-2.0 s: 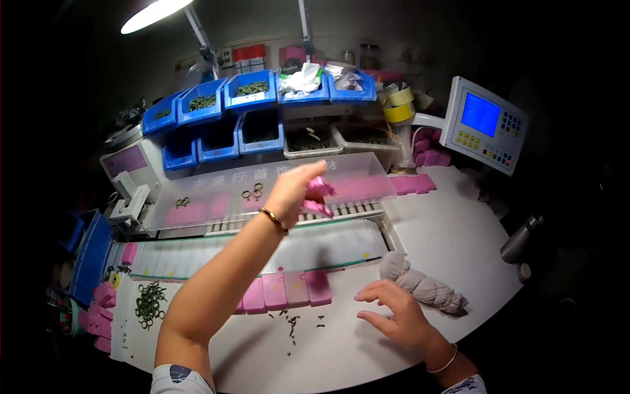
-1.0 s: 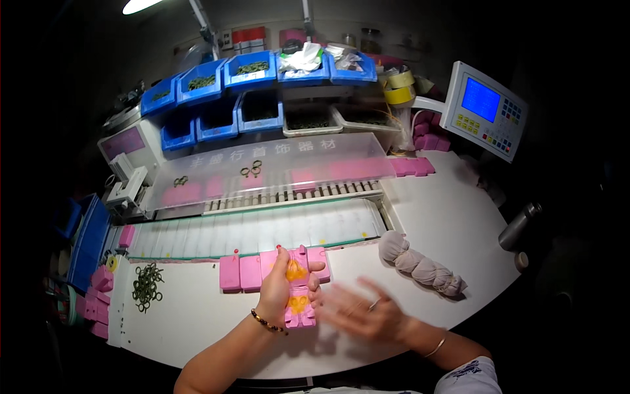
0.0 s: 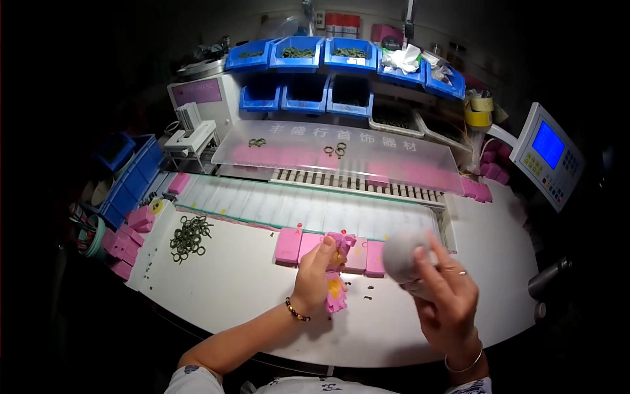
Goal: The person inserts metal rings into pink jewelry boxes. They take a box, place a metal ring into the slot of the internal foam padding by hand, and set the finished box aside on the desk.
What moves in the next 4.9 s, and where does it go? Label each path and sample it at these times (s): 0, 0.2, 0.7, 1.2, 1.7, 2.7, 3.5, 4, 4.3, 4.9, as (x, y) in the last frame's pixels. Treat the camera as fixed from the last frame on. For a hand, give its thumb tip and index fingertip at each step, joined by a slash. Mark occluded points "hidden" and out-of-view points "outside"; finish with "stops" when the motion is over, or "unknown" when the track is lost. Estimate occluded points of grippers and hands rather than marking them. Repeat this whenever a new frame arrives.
pink rubber mold: (337, 273) (351, 254) (335, 252) (361, 272) (271, 200) (184, 182) stops
pink rubber mold: (375, 258) (375, 258) (375, 258) (375, 258) (377, 257) (365, 271) (341, 274) (346, 281) (330, 262) (351, 296)
twisted gray cloth powder bag: (415, 266) (361, 297) (432, 271) (452, 285) stops
dark green ring piece: hidden hidden hidden hidden hidden hidden (340, 262) (344, 277) (355, 278) (363, 256)
left hand: (329, 237)/(348, 257) (334, 247)/(352, 235) (318, 228)/(335, 240) (347, 283)/(346, 270) (274, 211)/(262, 201) (372, 296)/(382, 238) (332, 232)/(344, 249) (339, 243)/(350, 258) (310, 219)/(332, 238) (364, 264)/(371, 265)
right hand: (419, 285)/(415, 251) (380, 318)/(354, 296) (436, 280)/(431, 252) (358, 288)/(364, 271) (376, 276)/(385, 231) (361, 287)/(372, 257) (339, 304)/(334, 284) (357, 282)/(362, 276) (369, 281)/(377, 277) (370, 271)/(381, 270)

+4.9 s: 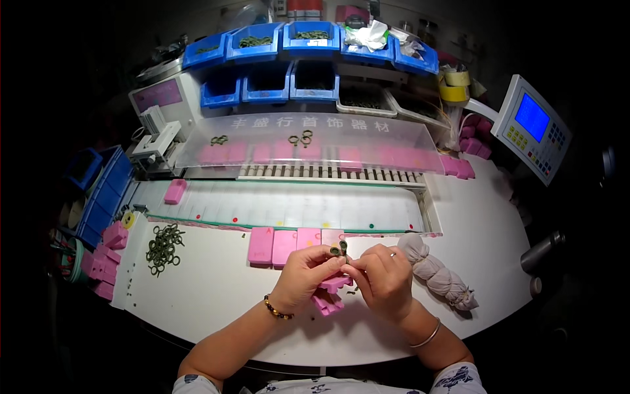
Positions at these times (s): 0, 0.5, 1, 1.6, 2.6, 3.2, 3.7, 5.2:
pink rubber mold: (331, 294) (322, 291) (385, 191) (334, 273) (306, 257) (326, 254) (230, 197) (231, 194)
twisted gray cloth powder bag: (438, 274) (438, 274) (433, 263) (437, 224) (417, 267) (437, 278) stops
left hand: (341, 259)/(348, 259) (335, 252)/(337, 256) (391, 151)/(391, 170) (316, 233)/(344, 240) (307, 230)/(313, 235) (325, 267)/(304, 245) (237, 204)/(227, 196) (328, 229)/(320, 213)
right hand: (347, 266)/(359, 265) (372, 279)/(378, 270) (407, 277)/(409, 251) (428, 247)/(423, 215) (417, 273)/(408, 246) (333, 250)/(344, 242) (335, 264)/(335, 221) (348, 264)/(354, 237)

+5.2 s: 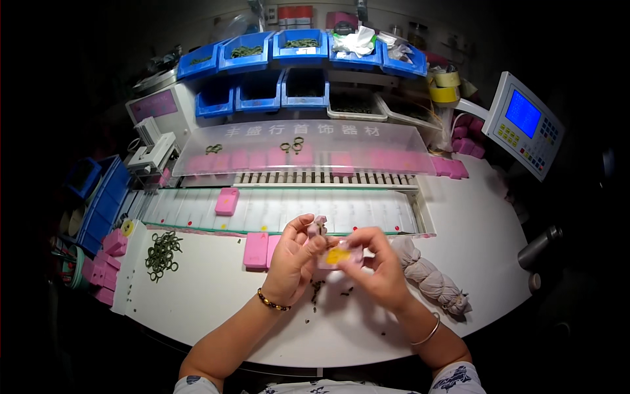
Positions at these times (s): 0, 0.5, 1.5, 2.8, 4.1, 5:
pale pink rubber mold: (331, 246) (317, 281) (323, 286) (334, 271) (316, 268) (199, 205)
twisted gray cloth powder bag: (431, 279) (431, 279) (431, 279) (427, 231) (424, 282) (424, 282)
dark green ring piece: (323, 230) (318, 267) (334, 254) hidden hidden hidden
left hand: (319, 233)/(312, 218) (314, 235)/(320, 255) (331, 260)/(335, 258) (316, 229)/(344, 238) (315, 252)/(313, 250) (210, 205)/(200, 202)
right hand: (340, 267)/(346, 240) (330, 270)/(329, 255) (336, 274)/(342, 269) (433, 247)/(425, 213) (355, 281)/(353, 245) (312, 266)/(311, 223)

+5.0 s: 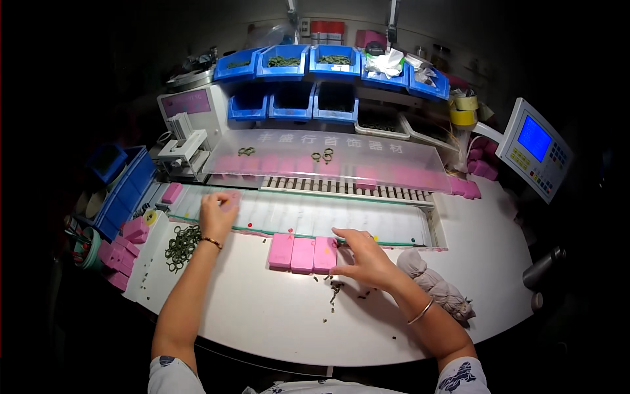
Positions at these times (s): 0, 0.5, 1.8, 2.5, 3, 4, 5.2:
pink rubber mold: (326, 254) (345, 249) (332, 257) (334, 267) (350, 294) (363, 300) (360, 271)
twisted gray cloth powder bag: (436, 287) (436, 287) (436, 287) (436, 287) (436, 287) (436, 287) (425, 256)
dark green ring piece: hidden hidden (330, 255) (346, 278) (362, 254) (373, 273) hidden
left hand: (237, 204)/(227, 200) (282, 205)/(272, 193) (329, 231)/(329, 240) (327, 231)/(332, 251) (360, 265)/(366, 261) (370, 280)/(372, 276) (341, 234)/(361, 248)
right hand: (333, 270)/(336, 230) (348, 268)/(351, 230) (334, 296)/(332, 282) (352, 280)/(354, 274) (372, 260)/(378, 258) (385, 281)/(382, 289) (425, 271)/(415, 241)

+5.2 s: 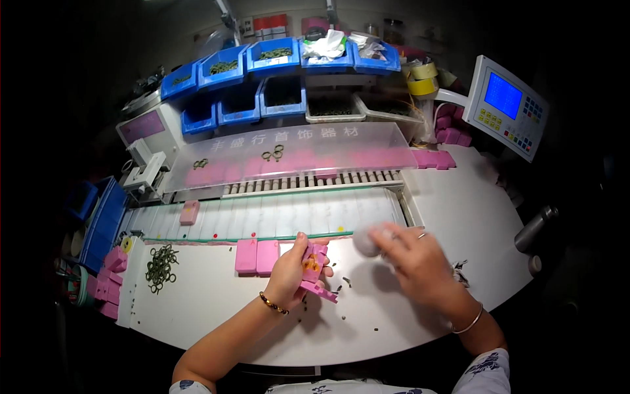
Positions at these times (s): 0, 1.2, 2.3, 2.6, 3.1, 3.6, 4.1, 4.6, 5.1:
pink rubber mold: (316, 271) (281, 266) (182, 214) (166, 211) (161, 217) stops
pink rubber mold: (268, 256) (268, 256) (272, 257) (289, 257) (312, 256) (316, 257) (327, 254) (299, 277) (297, 261)
twisted gray cloth powder bag: (384, 246) (392, 268) (411, 275) stops
dark green ring piece: hidden hidden hidden hidden hidden (328, 258) (333, 253) (296, 273) (302, 272)
left hand: (299, 233)/(325, 243) (294, 248)/(291, 247) (186, 214)/(183, 216) (172, 213)/(165, 209) (312, 255)/(323, 233) (320, 281)/(320, 230) (336, 276)/(317, 246) (291, 237)/(303, 251) (270, 229)/(288, 244)
right hand: (394, 258)/(375, 229) (378, 277)/(367, 245) (276, 278)/(268, 236) (293, 275)/(286, 229) (309, 285)/(319, 222) (331, 262)/(326, 231) (342, 247)/(331, 226) (309, 280)/(304, 247) (317, 280)/(318, 277)

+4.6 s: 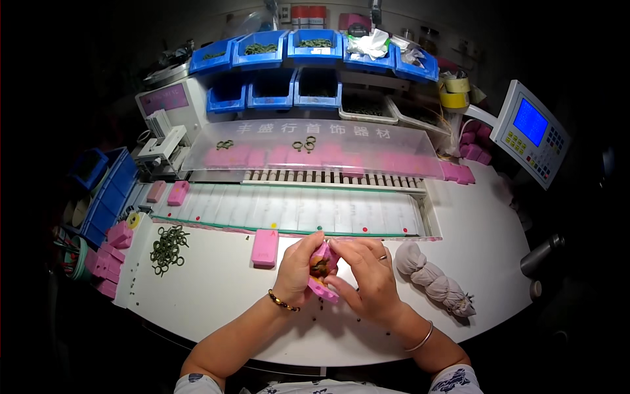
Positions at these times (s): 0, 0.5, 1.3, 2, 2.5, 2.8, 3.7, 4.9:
pink rubber mold: (322, 273) (319, 256) (329, 283) (379, 183) (336, 264) (338, 284) (308, 251) (207, 197)
twisted gray cloth powder bag: (434, 280) (434, 280) (434, 280) (439, 275) (416, 256) (360, 293) (414, 272) (433, 282)
dark green ring piece: (320, 268) (329, 269) (345, 259) hidden hidden hidden hidden hidden
left hand: (318, 231)/(327, 246) (296, 220)/(312, 237) (337, 264)/(339, 264) (388, 146)/(388, 158) (328, 224)/(349, 247) (321, 236)/(346, 238) (305, 224)/(314, 236) (211, 206)/(203, 198)
right hand: (332, 277)/(335, 243) (342, 278)/(346, 275) (344, 274)/(353, 272) (395, 281)/(394, 261) (416, 274)/(402, 242) (368, 300)/(347, 280) (412, 280)/(403, 255) (343, 383)/(325, 350)

